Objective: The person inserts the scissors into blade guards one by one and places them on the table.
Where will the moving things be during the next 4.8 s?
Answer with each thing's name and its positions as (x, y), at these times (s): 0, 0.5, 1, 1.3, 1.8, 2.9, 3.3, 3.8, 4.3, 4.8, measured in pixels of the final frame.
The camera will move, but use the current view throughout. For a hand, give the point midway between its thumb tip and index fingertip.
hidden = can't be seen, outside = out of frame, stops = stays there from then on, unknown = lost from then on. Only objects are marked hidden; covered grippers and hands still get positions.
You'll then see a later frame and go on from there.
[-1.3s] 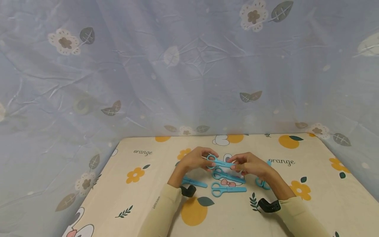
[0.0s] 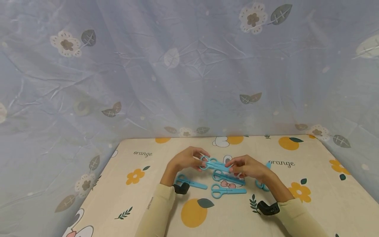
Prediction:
blue scissors with blade guard: (213, 165) (210, 166) (204, 164) (200, 163) (197, 163) (190, 164) stops
left hand: (207, 160) (203, 160) (198, 159) (194, 158) (190, 158) (183, 160) (183, 158) (184, 156) (184, 154) (186, 152)
right hand: (226, 168) (225, 170) (226, 170) (226, 167) (227, 165) (227, 165) (228, 165) (228, 164) (228, 164) (230, 161)

